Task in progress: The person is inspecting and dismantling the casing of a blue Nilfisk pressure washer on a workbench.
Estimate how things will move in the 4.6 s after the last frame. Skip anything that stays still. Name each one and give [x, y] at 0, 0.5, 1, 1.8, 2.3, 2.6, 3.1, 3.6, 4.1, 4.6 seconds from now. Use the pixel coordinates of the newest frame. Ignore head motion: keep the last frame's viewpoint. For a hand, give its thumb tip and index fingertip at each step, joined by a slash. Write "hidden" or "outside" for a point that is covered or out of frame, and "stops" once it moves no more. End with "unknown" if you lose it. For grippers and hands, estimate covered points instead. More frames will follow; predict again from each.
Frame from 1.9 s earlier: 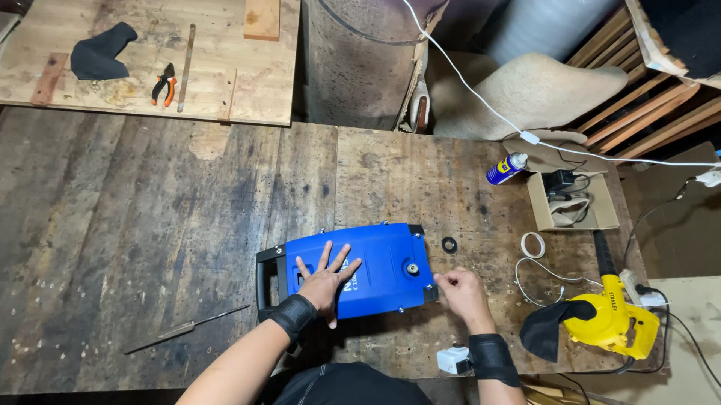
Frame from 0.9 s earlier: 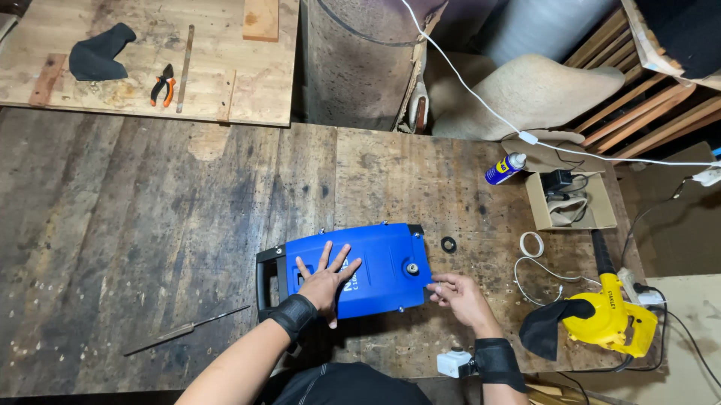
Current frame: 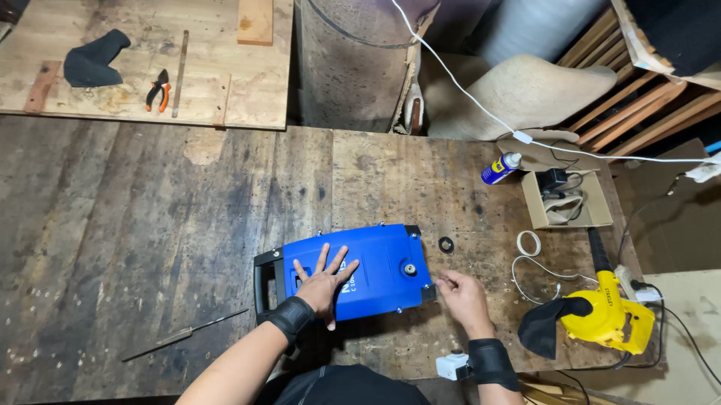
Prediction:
right hand: [438, 282]/[443, 274] [431, 289]/[432, 287] [442, 279]/[434, 276] [434, 283]/[431, 280] [436, 292]/[432, 285] [439, 266]/[442, 275] [442, 288]/[439, 279] [435, 279]/[445, 291] [440, 288]/[434, 282] [435, 300]/[429, 284]

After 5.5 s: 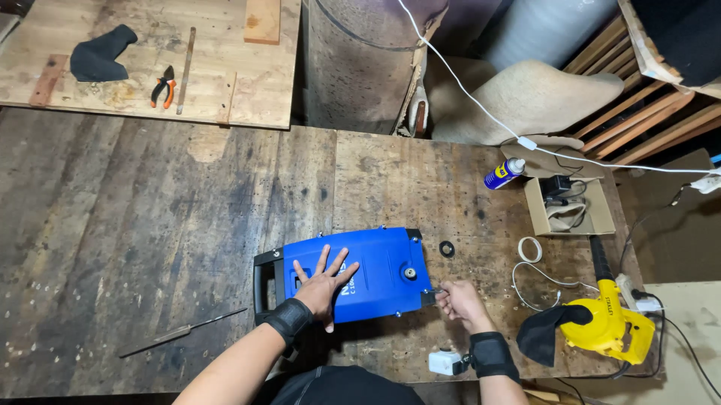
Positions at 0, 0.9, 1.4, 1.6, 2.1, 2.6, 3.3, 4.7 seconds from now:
right hand: [443, 284]/[439, 298] [441, 290]/[445, 285] [435, 285]/[441, 294] [433, 283]/[438, 292] [439, 293]/[436, 287] [444, 292]/[437, 286] [447, 289]/[440, 284] [437, 273]/[445, 283]

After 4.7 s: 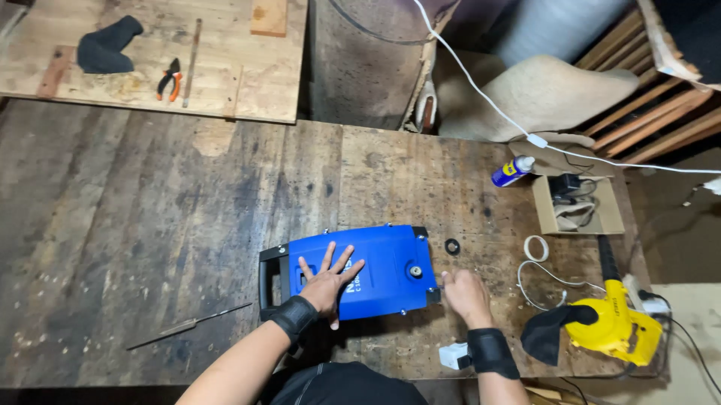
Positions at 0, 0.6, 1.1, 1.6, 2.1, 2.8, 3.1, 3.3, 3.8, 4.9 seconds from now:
blue Nilfisk pressure washer: [355, 273] [356, 274] [350, 273] [339, 273] [352, 264] [358, 269] [358, 266] [357, 264] [361, 266] [363, 264]
small metal hex key: [439, 288] [444, 288] [432, 290] [411, 309] [392, 328] [422, 356] [436, 341] [424, 330] [421, 332] [418, 332]
left hand: [329, 333]/[363, 262] [339, 334]/[364, 261] [329, 330]/[362, 261] [327, 323]/[358, 257] [335, 273]/[378, 257] [368, 331]/[389, 257] [371, 331]/[380, 253] stops
right hand: [445, 272]/[453, 282] [449, 287]/[447, 289] [437, 288]/[436, 282] [412, 324]/[414, 314] [395, 343]/[392, 339] [420, 366]/[420, 348] [436, 346]/[431, 333] [433, 338]/[428, 330] [427, 336]/[422, 329] [423, 333]/[410, 327]

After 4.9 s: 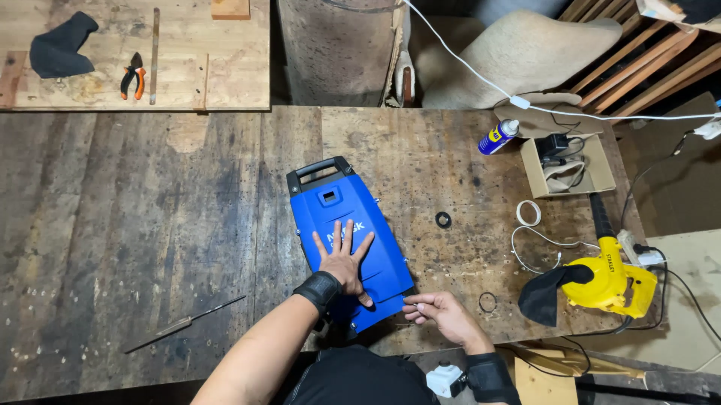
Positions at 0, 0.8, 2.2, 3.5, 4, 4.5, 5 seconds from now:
right hand: [419, 305]/[405, 301] [413, 295]/[412, 287] [416, 304]/[405, 299] [409, 310]/[407, 302] [410, 290]/[418, 296] [417, 308]/[417, 309] [414, 302]/[409, 298]

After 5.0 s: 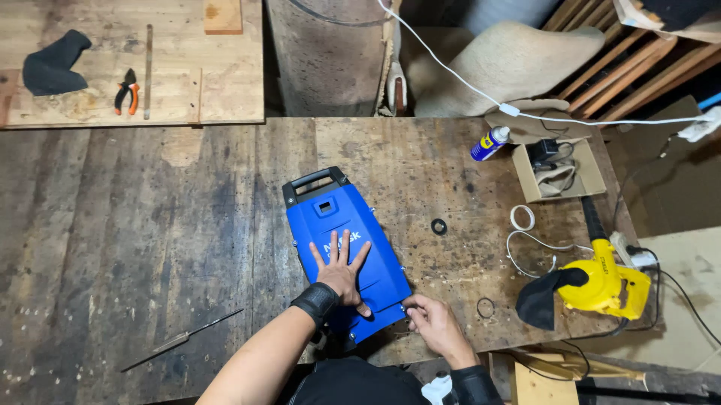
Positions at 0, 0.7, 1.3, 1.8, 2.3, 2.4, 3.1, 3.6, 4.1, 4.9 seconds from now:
right hand: [409, 311]/[404, 307] [414, 304]/[409, 288] [413, 313]/[416, 311] [413, 312]/[410, 304] [419, 327]/[405, 311] [416, 325]/[406, 310] [414, 303]/[411, 289] [417, 313]/[416, 300] [412, 307]/[418, 309] [421, 317]/[436, 325]

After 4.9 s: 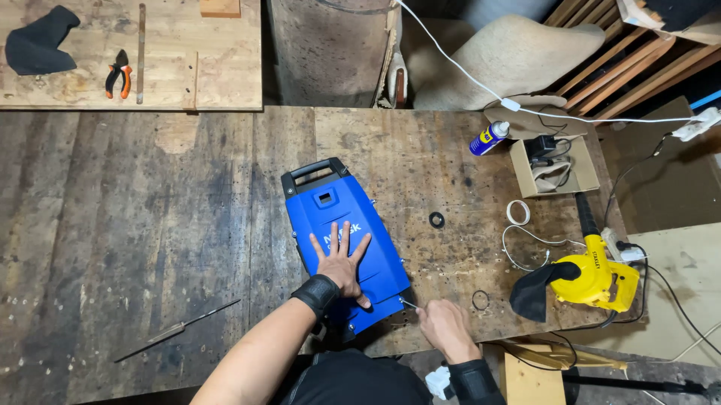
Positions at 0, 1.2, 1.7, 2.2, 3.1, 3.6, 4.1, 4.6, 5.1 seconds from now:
small metal hex key: [411, 305] [403, 301] [404, 300] [418, 299] [408, 286] [407, 292] [406, 297] stops
right hand: [418, 309]/[432, 318] [405, 303]/[414, 311] [409, 298]/[412, 307] [422, 292]/[424, 304] [420, 294]/[421, 294] [417, 296]/[421, 298] [414, 302]/[415, 299] [411, 302]/[415, 302] [408, 303]/[414, 303]

